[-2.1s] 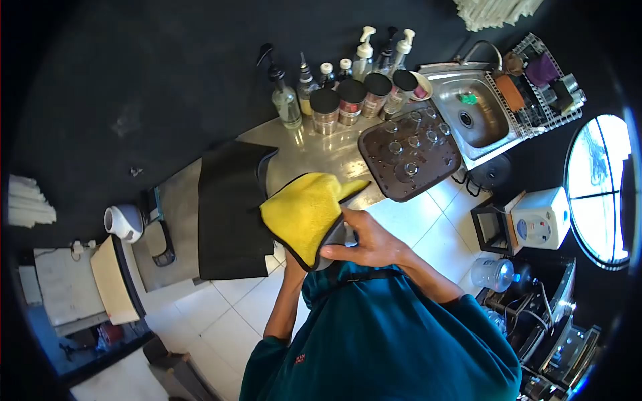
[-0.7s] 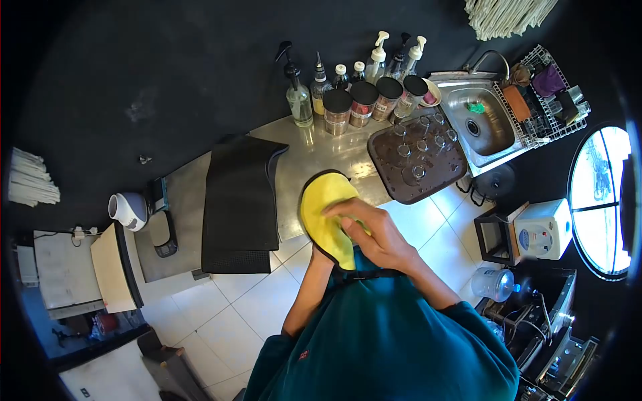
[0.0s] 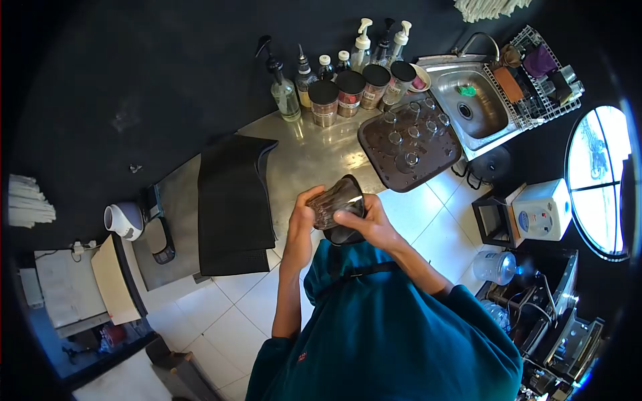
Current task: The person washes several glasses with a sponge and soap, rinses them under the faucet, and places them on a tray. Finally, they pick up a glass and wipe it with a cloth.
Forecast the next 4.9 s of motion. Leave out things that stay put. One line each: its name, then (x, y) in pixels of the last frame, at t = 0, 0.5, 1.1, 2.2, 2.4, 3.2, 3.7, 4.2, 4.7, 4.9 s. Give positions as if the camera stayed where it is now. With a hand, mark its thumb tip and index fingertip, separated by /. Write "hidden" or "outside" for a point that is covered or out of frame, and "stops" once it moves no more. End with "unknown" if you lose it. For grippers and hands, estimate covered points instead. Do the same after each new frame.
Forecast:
yellow and gray cloth: (345, 217) (353, 216) (406, 198) (405, 182) (408, 178) (397, 199) (415, 198) (420, 194) (433, 187) (437, 193)
clear faceted drinking glass: (334, 204) (343, 202) (420, 159) (431, 173) (438, 173) (447, 180) (424, 165) (430, 174) (450, 172) (449, 175)
left hand: (306, 201)/(316, 190) (357, 211)/(364, 199) (400, 188)/(403, 180) (383, 171)/(394, 158) (398, 168)/(389, 164) (372, 181)/(372, 155) (388, 181)/(402, 157) (409, 183)/(411, 178) (441, 186)/(427, 174) (431, 183)/(428, 177)
right hand: (336, 217)/(333, 213) (378, 192)/(348, 184) (445, 152)/(430, 151) (438, 189)/(438, 144) (442, 185)/(436, 149) (462, 198)/(432, 167) (423, 188)/(427, 144) (423, 192)/(430, 155) (449, 185)/(453, 155) (454, 194)/(447, 153)

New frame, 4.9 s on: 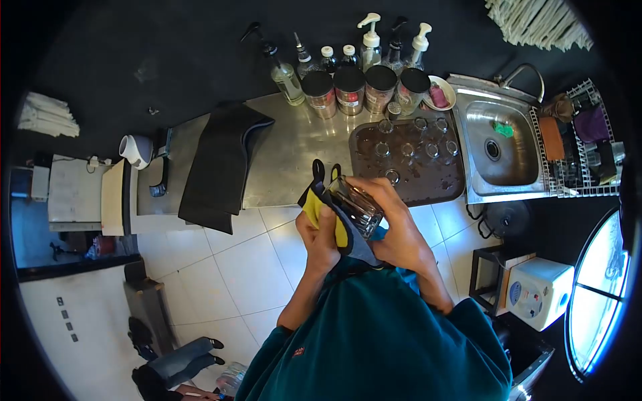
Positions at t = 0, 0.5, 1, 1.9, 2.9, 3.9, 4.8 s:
yellow and gray cloth: (333, 221) (280, 192) (313, 164) (227, 251) (346, 198) (336, 209) (320, 183)
clear faceted drinking glass: (355, 206) (352, 191) (363, 184) (377, 191) (370, 210) (356, 207) (333, 203)
left hand: (322, 206)/(334, 199) (262, 223)/(279, 187) (292, 187)/(307, 167) (242, 298)/(233, 260) (362, 246)/(366, 231) (353, 226)/(351, 215) (319, 209)/(323, 185)
right hand: (360, 231)/(356, 177) (367, 209)/(362, 165) (361, 205)/(370, 167) (383, 215)/(388, 169) (373, 231)/(364, 210) (349, 223)/(341, 196) (344, 230)/(342, 185)

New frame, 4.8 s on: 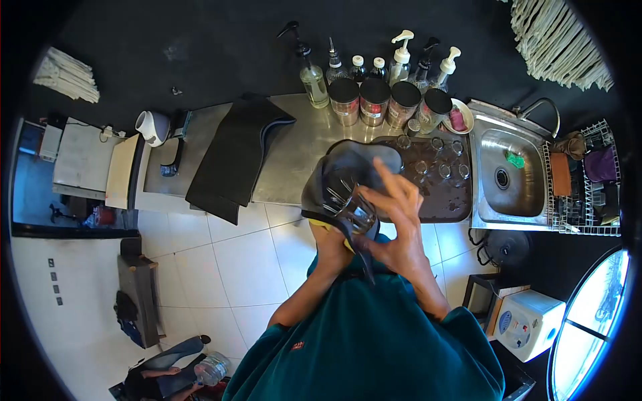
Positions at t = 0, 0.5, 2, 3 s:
yellow and gray cloth: (341, 185) (332, 235) (349, 226) (309, 228)
clear faceted drinking glass: (351, 207) (350, 212) (373, 214) (336, 220)
left hand: (337, 210)/(342, 188) (359, 216)/(363, 188) (342, 198)/(351, 186) (305, 209)/(323, 198)
right hand: (357, 233)/(364, 190) (347, 248)/(365, 229) (363, 231)/(383, 178) (332, 245)/(348, 202)

